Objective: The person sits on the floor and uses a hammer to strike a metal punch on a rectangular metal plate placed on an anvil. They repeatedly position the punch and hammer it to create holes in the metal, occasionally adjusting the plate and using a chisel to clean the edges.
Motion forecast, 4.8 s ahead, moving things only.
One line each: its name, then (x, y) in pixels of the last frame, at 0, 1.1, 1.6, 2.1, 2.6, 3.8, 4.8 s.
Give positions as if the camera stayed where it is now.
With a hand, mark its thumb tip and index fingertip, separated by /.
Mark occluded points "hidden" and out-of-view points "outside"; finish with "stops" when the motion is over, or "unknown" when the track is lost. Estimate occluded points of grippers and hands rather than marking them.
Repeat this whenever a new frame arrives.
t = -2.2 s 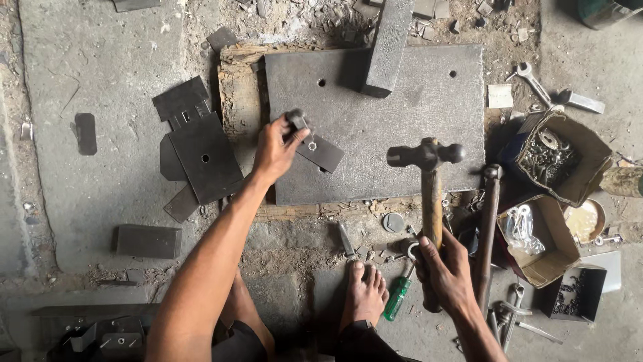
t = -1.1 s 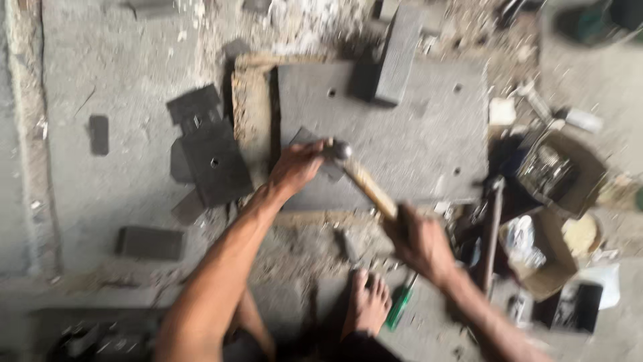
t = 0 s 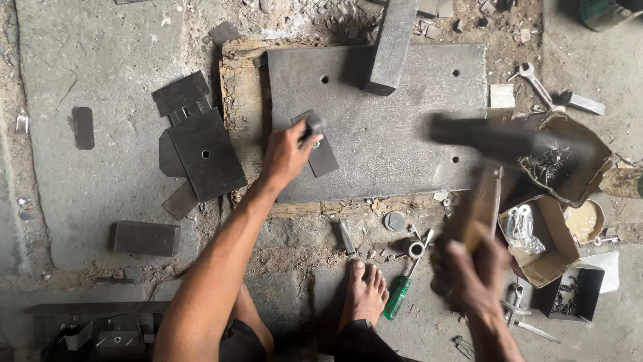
ball-peen hammer with wooden handle: (484, 201) (426, 194) (550, 253) (379, 188) (435, 195) (403, 182) (530, 260)
short square steel punch: (312, 128) (301, 121) (319, 133) (322, 141) (302, 124) (301, 124) (306, 130)
left hand: (320, 133)/(318, 122) (312, 132)/(310, 121) (322, 137)/(316, 124) (322, 147)/(327, 139) (311, 134)/(308, 123) (313, 128)/(316, 120) (318, 136)/(314, 125)
right hand: (451, 242)/(444, 231) (416, 234)/(417, 235) (496, 250)/(476, 232) (389, 231)/(394, 224) (424, 236)/(423, 237) (400, 222)/(400, 220) (469, 239)/(462, 230)

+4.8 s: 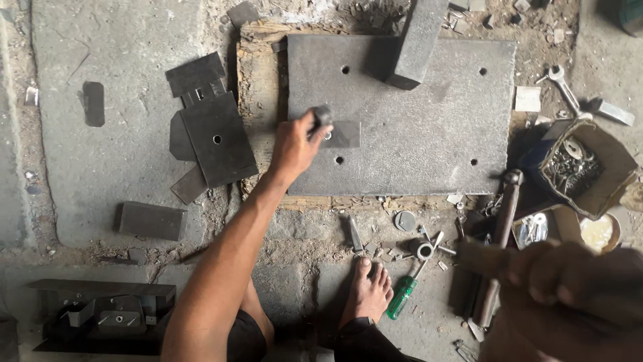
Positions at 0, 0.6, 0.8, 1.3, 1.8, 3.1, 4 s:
ball-peen hammer with wooden handle: (553, 271) (422, 189) (453, 199) (453, 199) (450, 196) (607, 281) (417, 173)
small rectangular metal plate with hole: (331, 135) (331, 135) (327, 125) (301, 85) (350, 130) (356, 131) (356, 131)
short square steel punch: (320, 120) (327, 179) (321, 220) stops
short tapered steel punch: (355, 233) (355, 233) (355, 233) (355, 233) (355, 233) (349, 124) (350, 124)
hollow steel cylinder die: (424, 250) (401, 207) (393, 192) (378, 162) hidden hidden hidden
left hand: (330, 126)/(326, 114) (334, 185)/(328, 177) (319, 151)/(314, 119) (300, 108)/(280, 93) (345, 147)/(339, 115) (351, 127)/(346, 113) (353, 126)/(353, 114)
right hand: (482, 243)/(475, 233) (421, 221)/(427, 221) (412, 255)/(419, 233) (371, 170)/(374, 150) (424, 187)/(435, 174) (511, 261)/(502, 242) (416, 219)/(421, 201)

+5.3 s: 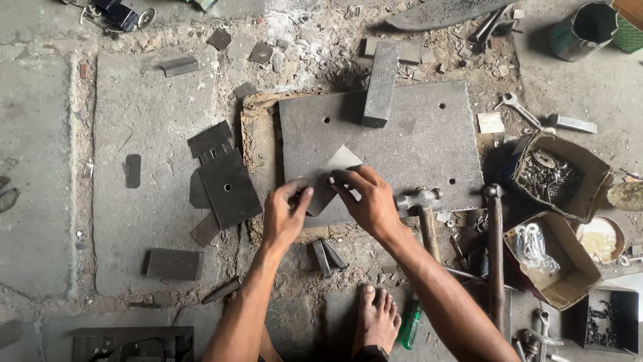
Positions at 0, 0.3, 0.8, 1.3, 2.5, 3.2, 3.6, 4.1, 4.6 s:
ball-peen hammer with wooden handle: (429, 238) (429, 238) (429, 238) (429, 238) (426, 191) (355, 177) (360, 184) (362, 179) (362, 177)
small rectangular metal plate with hole: (333, 180) (336, 188) (339, 188) (336, 194) (327, 151) (332, 162) stops
left hand: (311, 191)/(305, 184) (323, 199)/(321, 193) (324, 204)/(327, 201) (322, 205)/(321, 200) (339, 183)/(314, 130) (345, 193)/(317, 140) stops
right hand: (338, 187)/(336, 173) (342, 187)/(337, 179) (343, 193)/(341, 187) (346, 188)/(348, 188) (428, 234)/(445, 201) (372, 204)/(376, 183) (375, 206)/(381, 185) (379, 203)/(384, 182) (373, 200)/(378, 181)

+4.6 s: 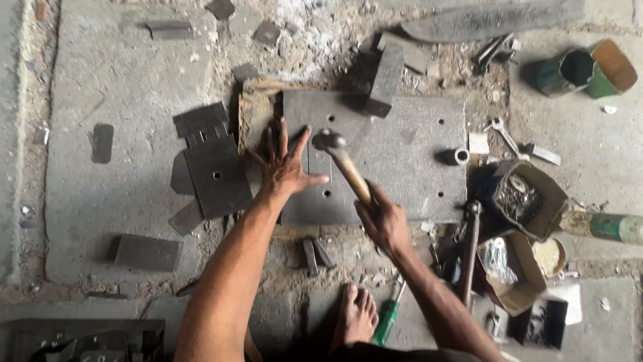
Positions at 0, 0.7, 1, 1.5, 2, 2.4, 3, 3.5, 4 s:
ball-peen hammer with wooden handle: (355, 178) (347, 177) (351, 184) (340, 180) (381, 188) (339, 163) (333, 171) (352, 172) (413, 212)
small rectangular metal plate with hole: (318, 156) (318, 152) (318, 155) (315, 154) (311, 141) (307, 146) (302, 141) (305, 148) (306, 162)
left hand: (326, 188)/(305, 128) (324, 181)/(303, 119) (325, 187)/(303, 126) (327, 183)/(305, 126) (305, 172)/(306, 146) (317, 174)/(292, 121) (316, 170)/(291, 119) (314, 171)/(289, 119) (310, 177)/(294, 131)
right hand: (359, 202)/(366, 183) (355, 200)/(361, 178) (359, 206)/(363, 188) (355, 207)/(360, 187) (385, 221)/(396, 198) (351, 189)/(359, 168) (347, 198)/(354, 175) (352, 195)/(357, 181) (409, 234)/(422, 227)

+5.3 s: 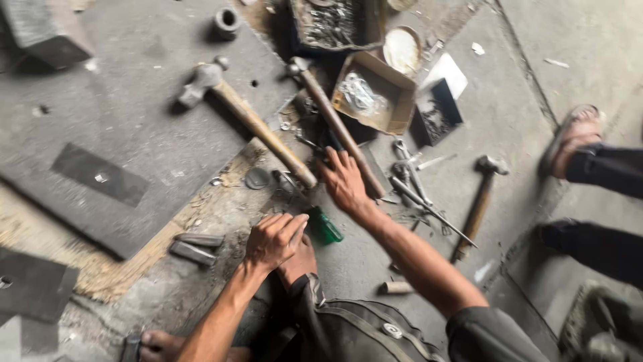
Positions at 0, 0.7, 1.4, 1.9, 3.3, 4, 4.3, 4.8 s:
ball-peen hammer with wooden handle: (256, 129) (269, 138) (269, 166) (310, 139) (258, 159) (302, 214) stops
long thin pointed steel punch: hidden (92, 241) (108, 216) (179, 184) (119, 191) (152, 202) (136, 190) (25, 202)
left hand: (300, 225)/(302, 216) (68, 248)/(65, 235) (115, 203)/(91, 198) (168, 191)/(180, 176) (125, 184)/(125, 182) (146, 216)/(167, 191) (139, 206)/(149, 175) (60, 197)/(43, 177)
right hand: (333, 174)/(321, 156) (284, 176)/(284, 149) (282, 197)/(275, 177) (294, 198)/(301, 194) (286, 197)/(274, 150) (309, 236)/(310, 204) stops

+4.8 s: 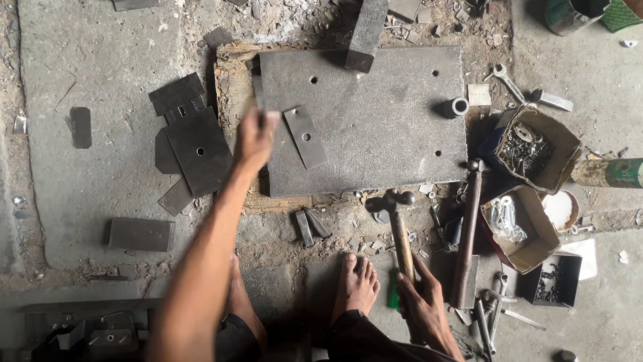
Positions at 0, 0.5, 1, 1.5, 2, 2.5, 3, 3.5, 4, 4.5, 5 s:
ball-peen hammer with wooden handle: (404, 253) (404, 244) (439, 228) (490, 231) (587, 313) (426, 223) (425, 208) stops
small rectangular metal plate with hole: (305, 137) (305, 137) (305, 137) (305, 137) (305, 137) (305, 137) (300, 142) (297, 155) (294, 157) (289, 146) (287, 154)
long thin pointed steel punch: (259, 104) (267, 164) (311, 152) (328, 161) (325, 154) (308, 134) (393, 206) (374, 174) (344, 158) (325, 189) (320, 145)
left hand: (278, 115)/(279, 96) (255, 159)/(234, 153) (312, 149)/(318, 148) (323, 158)/(334, 157) (324, 154)/(334, 155) (319, 138)/(320, 133) (299, 156)/(309, 142) (313, 173)/(316, 146) (315, 174)/(316, 142) (315, 161)/(316, 128) (310, 168)/(312, 137)
right hand: (396, 277)/(412, 250) (401, 271)/(414, 243) (429, 263)/(439, 242) (462, 262)/(466, 235) (474, 287)/(461, 262) (416, 235)/(428, 223) (385, 211)/(385, 210) (387, 170)/(389, 168) (354, 152)/(355, 148) (364, 186)/(366, 193) (333, 132)/(304, 139)

